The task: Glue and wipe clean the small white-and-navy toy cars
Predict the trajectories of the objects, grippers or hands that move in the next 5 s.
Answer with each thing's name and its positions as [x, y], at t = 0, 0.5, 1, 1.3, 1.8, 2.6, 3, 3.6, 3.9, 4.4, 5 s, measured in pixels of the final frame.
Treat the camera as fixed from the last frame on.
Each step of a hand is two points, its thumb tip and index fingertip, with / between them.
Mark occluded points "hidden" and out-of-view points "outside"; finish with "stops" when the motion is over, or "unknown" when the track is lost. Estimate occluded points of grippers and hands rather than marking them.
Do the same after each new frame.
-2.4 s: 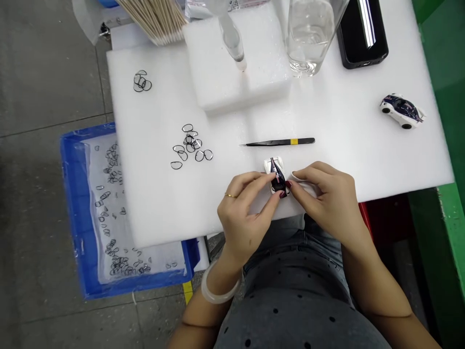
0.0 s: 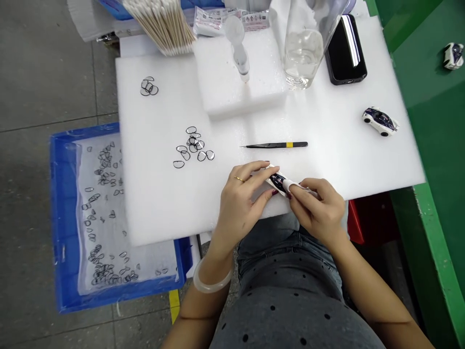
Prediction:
white-and-navy toy car: [280, 183] [282, 184] [278, 180] [449, 147] [463, 178] outside stops
white-and-navy toy car: [454, 55] [454, 55] [454, 55] [454, 55] outside [255, 185] [270, 188] [272, 186] stops
clear glue syringe: [238, 50] [238, 50] [238, 50] [238, 50] [238, 50] [238, 50] [253, 63] [280, 81] [330, 141] [316, 146] [324, 154]
white wiping cloth: [296, 189] [321, 151] stops
left hand: [272, 185]/[279, 167] [273, 187]/[278, 168] [243, 178]/[253, 167] [250, 180]/[260, 173] [255, 181]/[266, 175] [250, 198]/[252, 173] [265, 204]/[268, 173] [277, 192]/[273, 172] [277, 187]/[271, 171] [280, 187]/[271, 176] [281, 186]/[271, 175]
right hand: [293, 193]/[289, 190] [310, 185]/[304, 172] [276, 187]/[273, 161] [427, 157]/outside outside [269, 171]/[258, 163] [238, 68]/[243, 71] [318, 33]/[278, 109] unknown

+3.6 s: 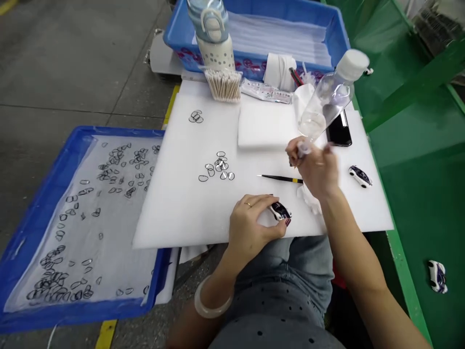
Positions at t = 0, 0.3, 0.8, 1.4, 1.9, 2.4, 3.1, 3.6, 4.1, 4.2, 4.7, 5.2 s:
clear glue syringe: [304, 150] [328, 190] [318, 190] [322, 195] [302, 148] [288, 116] stops
white wiping cloth: [308, 199] [308, 199] [308, 199] [308, 199] [308, 199] [308, 199] [332, 210] [358, 224] [417, 256] [431, 259] hidden [297, 219]
small black-rimmed clear window piece: hidden hidden hidden hidden hidden hidden hidden hidden hidden [219, 188] [236, 202] [260, 220]
left hand: [281, 217]/[281, 200] [282, 214]/[279, 200] [284, 214]/[279, 203] [285, 213]/[279, 202] [284, 218]/[279, 202] [275, 219]/[284, 200] [241, 250]/[248, 237] [212, 190]/[220, 184] [217, 180]/[217, 182] [218, 191]/[219, 194] [227, 205]/[231, 207] [263, 219]/[268, 214]
right hand: [328, 141]/[297, 161] [383, 173]/[332, 208] [318, 176]/[318, 208] [319, 172]/[315, 211] [410, 138]/[370, 184] [351, 148]/[342, 163] [348, 192]/[352, 209] unknown

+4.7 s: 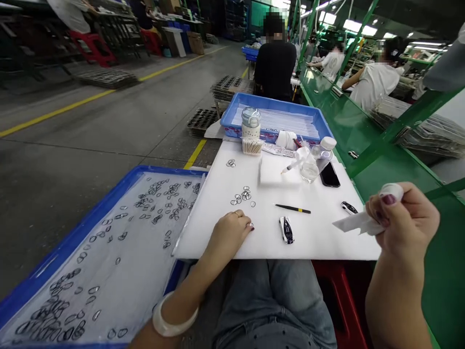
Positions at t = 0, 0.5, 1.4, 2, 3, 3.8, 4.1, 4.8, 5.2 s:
white wiping cloth: [371, 219] [304, 234] [325, 220] [330, 141] [427, 133] [328, 225] [315, 236] [317, 238] [313, 240]
clear plastic bottle with white cap: [317, 161] [317, 161] [317, 161] [316, 160] [377, 144] [315, 157] stops
small black-rimmed clear window piece: [258, 221] [277, 232] [279, 233] [230, 209] stops
left hand: [248, 227]/[250, 228] [281, 227]/[283, 228] [279, 229]/[277, 227] [228, 206]/[228, 205] [235, 200]/[231, 202] unknown
right hand: [377, 195]/[382, 198] [301, 238]/[299, 236] [318, 222]/[321, 216] [320, 147]/[326, 137] [420, 134]/[413, 130] [345, 204]/[340, 215] [318, 220]/[313, 233] [315, 223]/[317, 229] [314, 227]/[310, 236]

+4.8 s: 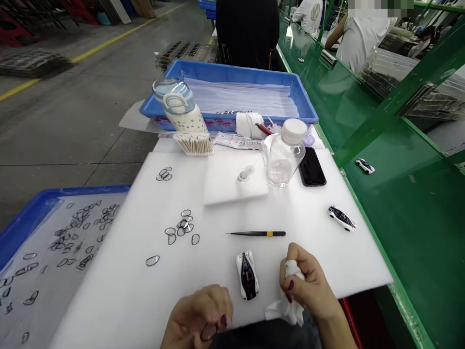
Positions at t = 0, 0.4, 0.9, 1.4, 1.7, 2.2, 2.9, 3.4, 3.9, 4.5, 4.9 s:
white wiping cloth: [291, 296] [281, 312] [275, 307] [268, 299] [273, 302] [236, 308] [265, 309] outside [261, 344] [244, 313] [261, 308]
small black-rimmed clear window piece: hidden [219, 334] [229, 322] [229, 321] [225, 319] [226, 320] [226, 320] hidden hidden hidden [222, 312]
right hand: [285, 279]/[293, 275] [278, 297]/[276, 303] [267, 293]/[262, 296] [259, 298]/[254, 301] [262, 303]/[263, 307] [244, 321]/[230, 319] [260, 321]/[252, 323] [240, 321]/[243, 330] [249, 311]/[257, 320] [250, 314]/[238, 319] [262, 304]/[252, 305]

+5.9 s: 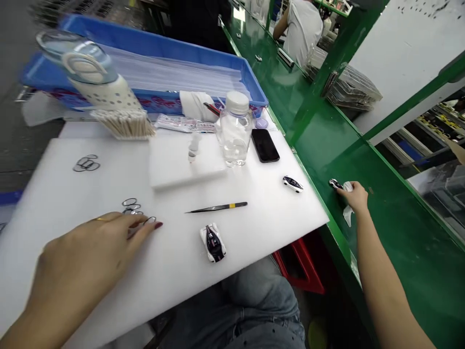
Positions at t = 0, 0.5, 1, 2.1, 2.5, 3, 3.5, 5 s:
white-and-navy toy car: [336, 184] [298, 194] [291, 191] stops
white wiping cloth: [348, 202] [312, 196] [220, 246] [244, 239] [243, 240] [242, 240] [254, 243] [263, 201]
small black-rimmed clear window piece: [151, 220] [163, 240] [153, 280] hidden hidden hidden hidden hidden
left hand: [148, 221]/[146, 233] [166, 244]/[159, 238] [160, 278]/[179, 261] [211, 252]/[213, 244] [205, 251]/[203, 235] [204, 251]/[204, 235] [212, 259]/[214, 227] [197, 276]/[200, 276]
right hand: [338, 185]/[348, 185] [299, 199]/[305, 192] [210, 259]/[191, 259] [223, 240]/[220, 238] [220, 240]/[217, 242] [220, 241]/[220, 241] [230, 239]/[227, 237] unknown

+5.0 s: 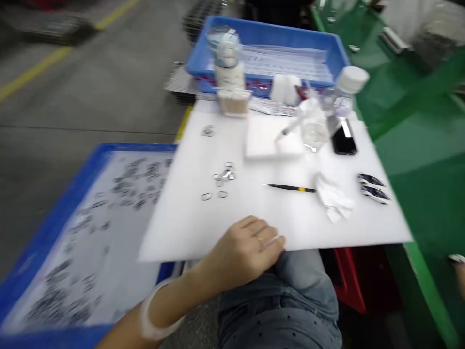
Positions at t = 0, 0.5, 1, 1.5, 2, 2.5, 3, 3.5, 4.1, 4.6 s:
white-and-navy toy car: [375, 194] [388, 205] [289, 227] [291, 231] [293, 224] [291, 222] [291, 220] [290, 220] [292, 220] [292, 225]
clear glue syringe: [290, 127] [290, 127] [290, 127] [320, 136] [353, 218] [352, 199] [341, 207] [344, 212] [345, 216] [380, 132]
left hand: [283, 242]/[284, 243] [280, 235]/[288, 232] [280, 252]/[283, 221] [288, 237]/[292, 213] [296, 231]/[290, 210] [298, 229]/[291, 210] [298, 227]/[290, 211] [297, 226]/[291, 210] [297, 227]/[289, 209] [297, 234]/[290, 212]

